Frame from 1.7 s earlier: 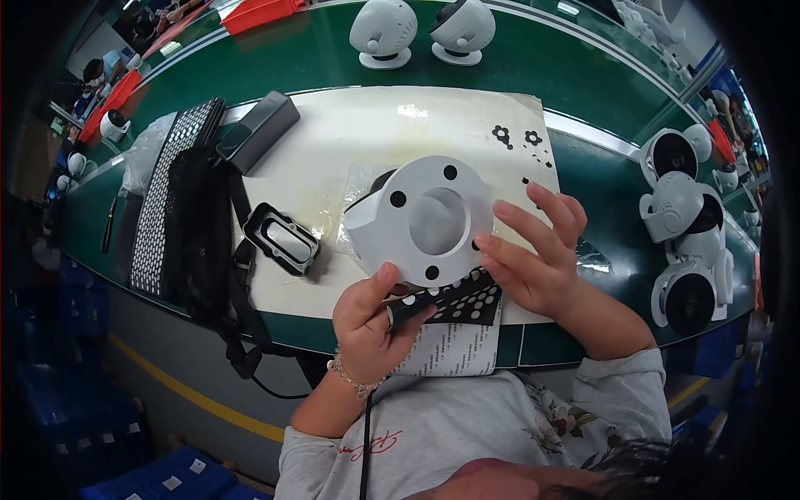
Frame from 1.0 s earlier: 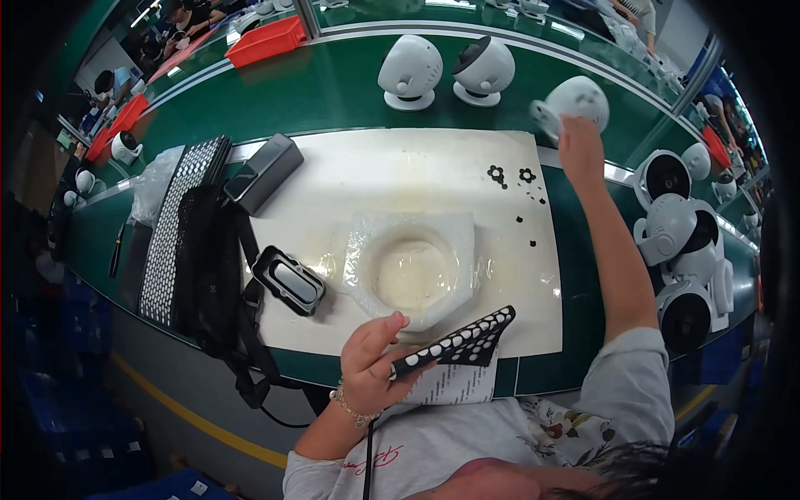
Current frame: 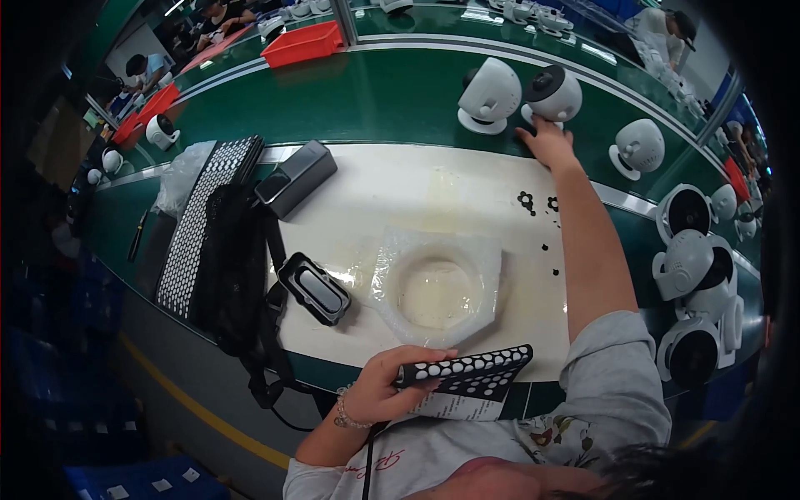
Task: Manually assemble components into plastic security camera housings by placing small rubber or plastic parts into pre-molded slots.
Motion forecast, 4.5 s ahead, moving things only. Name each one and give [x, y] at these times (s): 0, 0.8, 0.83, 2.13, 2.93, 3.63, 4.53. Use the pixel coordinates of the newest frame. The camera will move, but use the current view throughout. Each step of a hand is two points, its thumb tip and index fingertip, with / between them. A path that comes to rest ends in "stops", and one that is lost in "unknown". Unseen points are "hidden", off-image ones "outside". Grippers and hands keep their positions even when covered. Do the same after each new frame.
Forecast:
black sheet of adhesive rubber pads: [470, 370] [469, 377] [466, 378] [453, 376] [454, 376] [446, 376] [421, 381]
white camera housing: [551, 96] [445, 305] [438, 304] [443, 296] stops
left hand: [432, 386]/[442, 359] [429, 384]/[434, 366] [430, 386]/[434, 368] [417, 382]/[404, 370] [422, 381]/[407, 381] [424, 379]/[407, 375] [414, 381]/[394, 376]
right hand: [521, 132]/[535, 114] [477, 240]/[474, 256] [485, 216]/[483, 237] [510, 391]/[523, 346] [509, 366]/[508, 343] [500, 374]/[504, 374] [473, 374]/[480, 388]

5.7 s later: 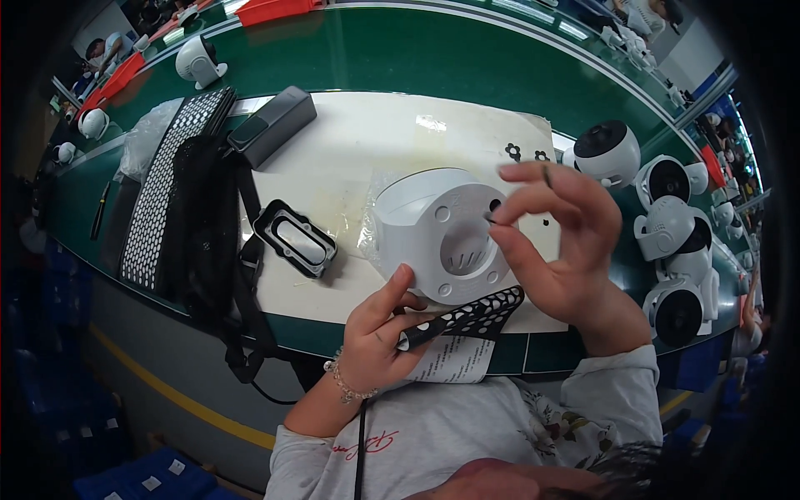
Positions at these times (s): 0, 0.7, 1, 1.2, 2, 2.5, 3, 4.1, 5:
black sheet of adhesive rubber pads: [465, 317] [458, 326] [454, 322] [448, 321] [464, 316] [465, 320] [470, 331] [462, 336] [448, 319]
white camera housing: [444, 235] [433, 241] [435, 240] [437, 241] [446, 238] [451, 239] [544, 62] [648, 122] [648, 122]
white camera housing: [605, 154] [605, 154] [605, 154] [605, 154] [605, 154] [605, 154] [605, 154] [544, 180] [444, 232]
left hand: [427, 327]/[424, 316] [430, 335]/[431, 317] [426, 330]/[430, 313] [426, 326]/[429, 310] [431, 320]/[428, 306] [429, 328]/[428, 310] [423, 345]/[430, 327] [426, 340]/[422, 328] [421, 333]/[403, 323]
right hand: [505, 228]/[540, 164] [478, 283]/[476, 271] [463, 292]/[460, 283] [464, 309]/[460, 284] [497, 291]/[490, 272] [503, 266]/[489, 229] [524, 94]/[521, 85] [602, 188]/[581, 175] [505, 312]/[504, 294]

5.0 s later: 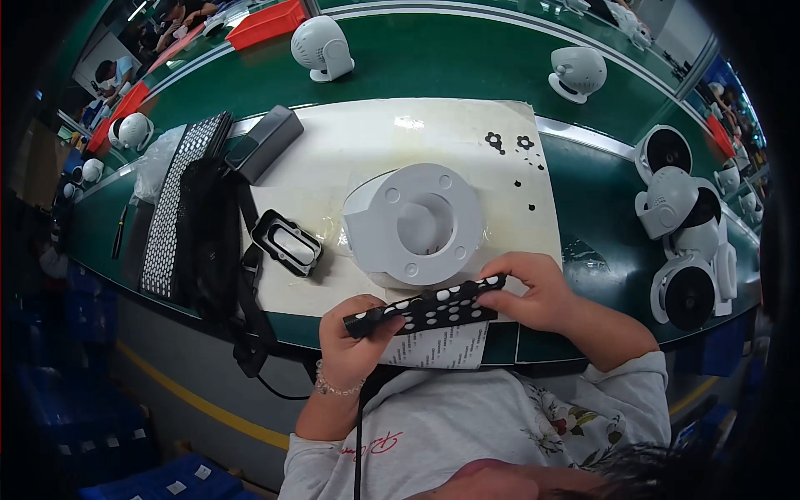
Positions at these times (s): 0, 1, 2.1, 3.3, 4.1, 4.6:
black sheet of adhesive rubber pads: [428, 309] [427, 320] [457, 308] [447, 309] [424, 315] [456, 303]
left hand: [404, 324]/[384, 315] [413, 329]/[394, 323] [415, 321]/[417, 306] [412, 317]/[417, 303] stops
right hand: [485, 300]/[482, 281] [477, 303]/[471, 298] [466, 195]/[469, 110] [447, 256]/[441, 221] [442, 313]/[432, 292] [489, 259]/[494, 259]

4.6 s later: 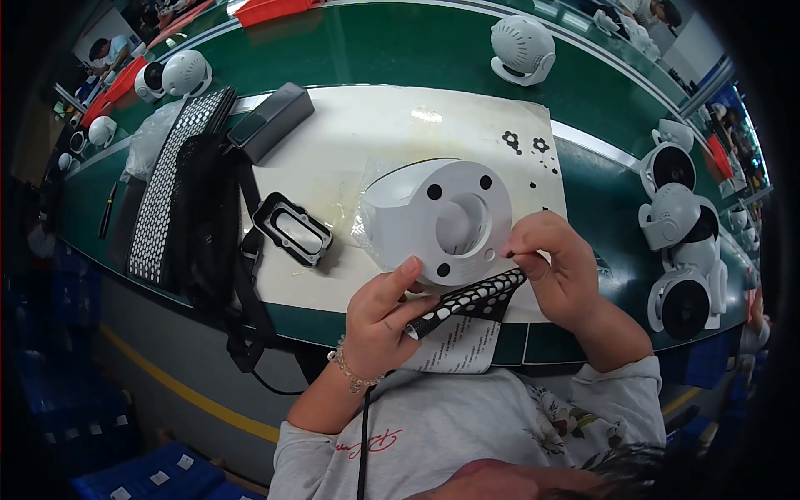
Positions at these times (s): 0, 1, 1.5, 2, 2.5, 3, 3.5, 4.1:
black sheet of adhesive rubber pads: [470, 301] [468, 298] [470, 308] [466, 315] [468, 307] [455, 301] [431, 309] [432, 325]
white camera housing: [436, 221] [439, 220] [491, 43] [577, 68] stops
white camera housing: [522, 50] [522, 50] [522, 50] [582, 68] [606, 93] [438, 204] stops
left hand: [414, 314]/[431, 297] [416, 309]/[426, 295] [430, 325]/[432, 303] [413, 330]/[430, 310] [425, 322]/[426, 305] [420, 306]/[412, 290] [426, 308]/[418, 298] [425, 324]/[429, 308]
right hand: [513, 260]/[519, 259] [513, 262]/[507, 209] [492, 90]/[490, 76] [533, 90]/[541, 92] [621, 91]/[621, 94] [512, 189]/[482, 193] [473, 310]/[478, 295] [472, 317]/[474, 327]

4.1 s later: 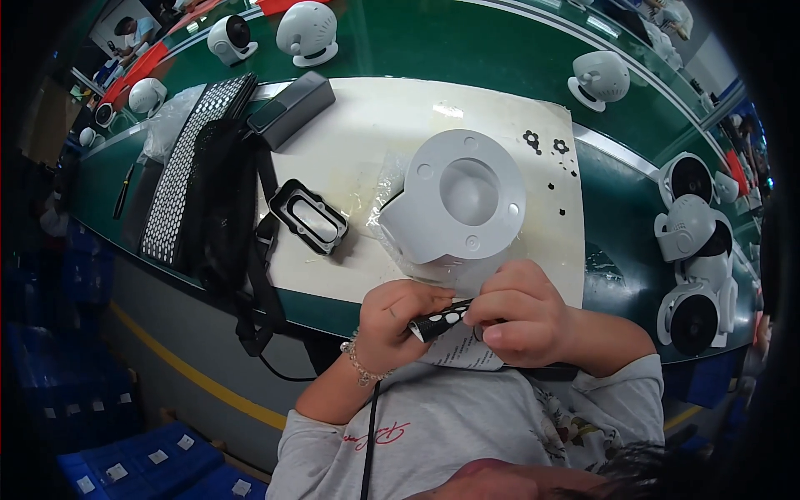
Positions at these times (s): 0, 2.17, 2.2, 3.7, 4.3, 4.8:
black sheet of adhesive rubber pads: [442, 320] [494, 313] [496, 310] [485, 308] [477, 310] [477, 310]
white camera housing: [454, 200] [450, 197] [452, 196] [420, 201] [457, 218] [465, 223]
left hand: [436, 319]/[441, 303] [436, 319]/[449, 297] [437, 316]/[451, 293] [445, 311]/[445, 299] [446, 303]/[443, 289] [449, 306]/[441, 295]
right hand: [483, 314]/[485, 324] [519, 200]/[565, 120] [516, 184]/[554, 99] [486, 228]/[460, 199] [493, 264]/[499, 260] [508, 306]/[513, 267]

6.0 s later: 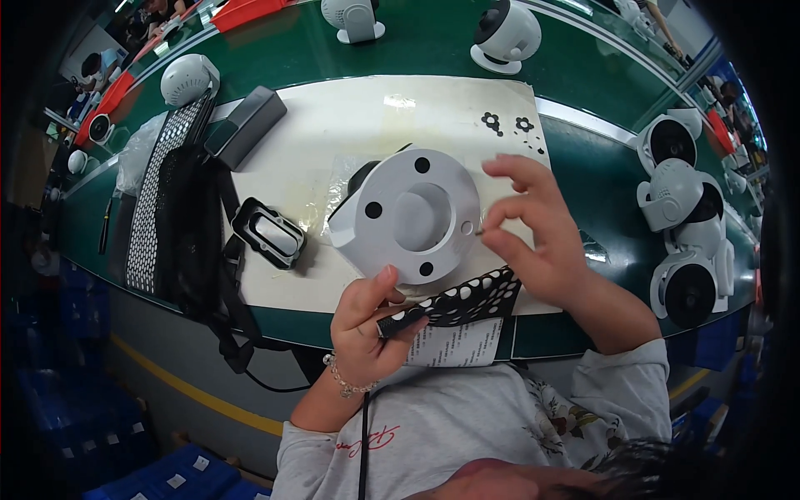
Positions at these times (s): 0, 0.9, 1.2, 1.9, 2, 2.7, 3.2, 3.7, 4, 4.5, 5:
black sheet of adhesive rubber pads: [458, 302] [453, 309] [452, 312] [450, 312] [454, 311] [453, 317] [447, 315] [445, 313] [440, 312] [431, 310] [431, 309]
white camera housing: [406, 215] outside outside [518, 2] stops
white camera housing: [506, 35] [506, 35] [506, 35] [585, 46] [588, 67] [400, 214] stops
white camera housing: [352, 18] [352, 18] [352, 18] [352, 18] [352, 18] [352, 18] [487, 10] [513, 29] [569, 89] [591, 103] [591, 103]
left hand: [419, 318]/[408, 307] [411, 330]/[402, 311] [413, 330]/[404, 313] [414, 327]/[402, 312] [418, 327]/[404, 310] [423, 340]/[404, 318] [413, 336]/[401, 313] [409, 329]/[400, 304] [405, 324]/[396, 304] [398, 316]/[383, 297] [405, 323]/[392, 317]
right hand: [489, 247]/[492, 234] [479, 79]/[474, 59] [466, 64]/[465, 60] [571, 77]/[575, 64] [574, 68]/[577, 55] [420, 60]/[416, 72] [456, 54]/[478, 39] [505, 75]/[509, 65] [556, 135]/[548, 121] [487, 328]/[489, 283] [493, 298]/[484, 268]

